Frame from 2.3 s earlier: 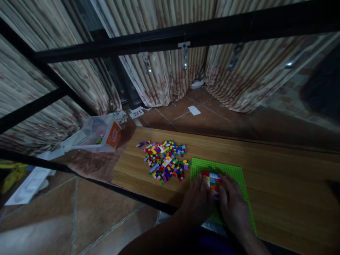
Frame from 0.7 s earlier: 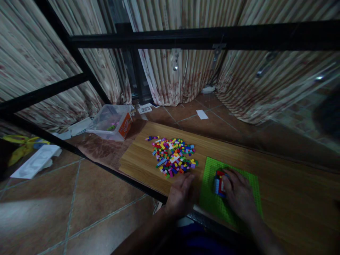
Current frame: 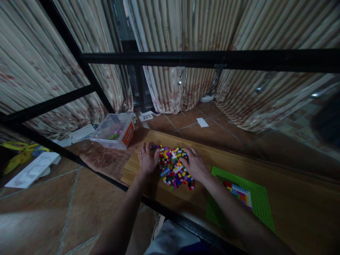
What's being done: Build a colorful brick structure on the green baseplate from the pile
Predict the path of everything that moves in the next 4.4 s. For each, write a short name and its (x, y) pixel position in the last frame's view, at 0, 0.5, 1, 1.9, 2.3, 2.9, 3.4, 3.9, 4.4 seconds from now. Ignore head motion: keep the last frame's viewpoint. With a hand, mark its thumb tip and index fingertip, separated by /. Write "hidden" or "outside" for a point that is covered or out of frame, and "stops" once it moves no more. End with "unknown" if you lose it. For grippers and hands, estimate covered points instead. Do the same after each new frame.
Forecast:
long light blue brick: (165, 172) (165, 172) (165, 172) (165, 172) (166, 177) (192, 174) (200, 172) stops
left hand: (158, 150)/(150, 142) (170, 152)/(171, 148) (169, 152)/(171, 149) (158, 148)/(160, 146) (159, 148)/(161, 147) (162, 149)/(162, 147) (162, 148)/(163, 147) (163, 149)/(164, 147) (177, 160)/(175, 153)
right hand: (182, 158)/(182, 149) (172, 158)/(172, 153) (181, 169)/(177, 166) (186, 169)/(183, 167) (169, 179)/(167, 178) (191, 172)/(188, 169) (177, 167)/(173, 161) (180, 166)/(176, 163) (182, 167)/(179, 163)

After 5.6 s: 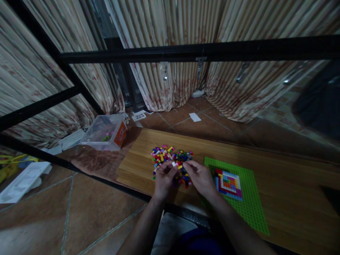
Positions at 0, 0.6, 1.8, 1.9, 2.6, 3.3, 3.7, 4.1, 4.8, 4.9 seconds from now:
long white brick: (175, 164) (180, 167) (182, 174) (182, 173) (182, 173) hidden hidden (181, 191) stops
left hand: (179, 167)/(175, 164) (185, 170)/(181, 168) (187, 174)/(186, 178) (188, 174)/(187, 176) (186, 176)/(187, 177) (179, 187)/(181, 186) (179, 185)/(179, 178) (173, 185)/(174, 177) (170, 175)/(158, 164) (171, 173)/(159, 162)

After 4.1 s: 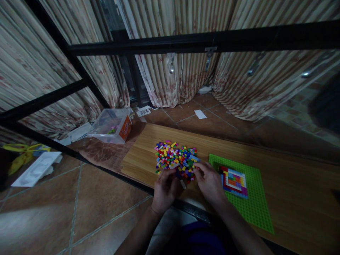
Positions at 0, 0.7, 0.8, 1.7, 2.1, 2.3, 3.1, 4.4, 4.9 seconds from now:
long white brick: (174, 165) (176, 166) (179, 165) (190, 171) (188, 167) (191, 172) (180, 169) hidden hidden
left hand: (175, 179)/(176, 172) (172, 169)/(161, 158) (174, 168)/(162, 157) (189, 165)/(189, 167) (192, 167)/(187, 163) (192, 167)/(189, 163) (179, 159)/(180, 160) (172, 174)/(174, 176) (186, 184)/(190, 185)
right hand: (196, 168)/(191, 165) (180, 160)/(180, 163) (183, 159)/(182, 161) (192, 163)/(188, 161) (192, 161)/(187, 164) (193, 163)/(187, 167) (187, 154)/(184, 161) (213, 179)/(208, 175) (200, 166)/(198, 164)

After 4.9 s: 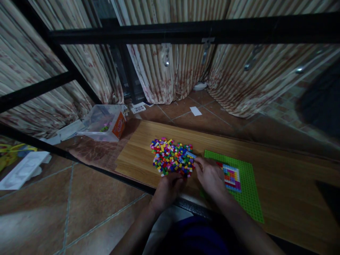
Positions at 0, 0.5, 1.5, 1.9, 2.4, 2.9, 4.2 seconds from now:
long light blue brick: (191, 155) (190, 156) (195, 176) (190, 181) (191, 179) stops
long white brick: (181, 183) (181, 183) (181, 183) (181, 183) (181, 183) (186, 186) (180, 175)
long white brick: hidden hidden (180, 179) (179, 176) (177, 172) stops
small light blue brick: hidden hidden hidden hidden hidden (196, 166) (248, 178)
left hand: (182, 181)/(186, 182) (178, 171)/(179, 173) (183, 184)/(183, 175) (182, 178)/(183, 170) (156, 161)/(156, 155) (180, 180)/(168, 160) (206, 195)/(213, 182)
right hand: (196, 163)/(193, 161) (196, 160)/(192, 157) (199, 183)/(197, 180) (192, 176)/(188, 172) (180, 161)/(177, 160) (198, 166)/(195, 162) (253, 180)/(245, 175)

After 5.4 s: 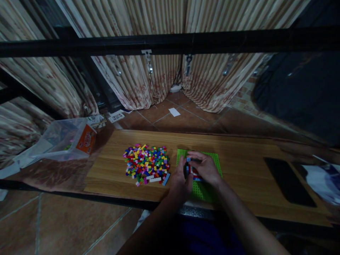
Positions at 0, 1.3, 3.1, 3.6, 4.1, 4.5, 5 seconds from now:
small lavender brick: hidden hidden hidden (169, 165) (167, 159) (197, 162) (195, 162)
right hand: (189, 162)/(187, 153) (188, 158)/(186, 160) (168, 164)/(165, 163) (167, 166)/(166, 166) (169, 160)/(165, 159) (198, 161)/(194, 159) (195, 162)/(192, 160)

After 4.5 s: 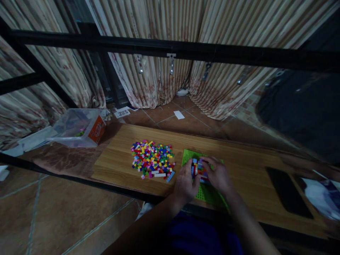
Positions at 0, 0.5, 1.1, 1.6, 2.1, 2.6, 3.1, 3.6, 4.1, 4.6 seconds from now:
small pale purple brick: hidden hidden hidden hidden hidden (166, 152) (164, 152) (205, 160) (204, 157) (200, 157)
left hand: (199, 177)/(192, 160) (199, 176)/(192, 160) (199, 176)/(193, 160) (195, 174)/(192, 161) (172, 166)/(171, 156) (145, 170)/(143, 160) (148, 168)/(145, 160) stops
right hand: (203, 162)/(199, 159) (200, 162)/(196, 160) (199, 162)/(195, 161) (199, 168)/(203, 158) (196, 163)/(198, 155) (167, 153)/(162, 150) (165, 154)/(162, 154) (206, 160)/(203, 158) (207, 157)/(202, 157) (202, 158)/(199, 157)

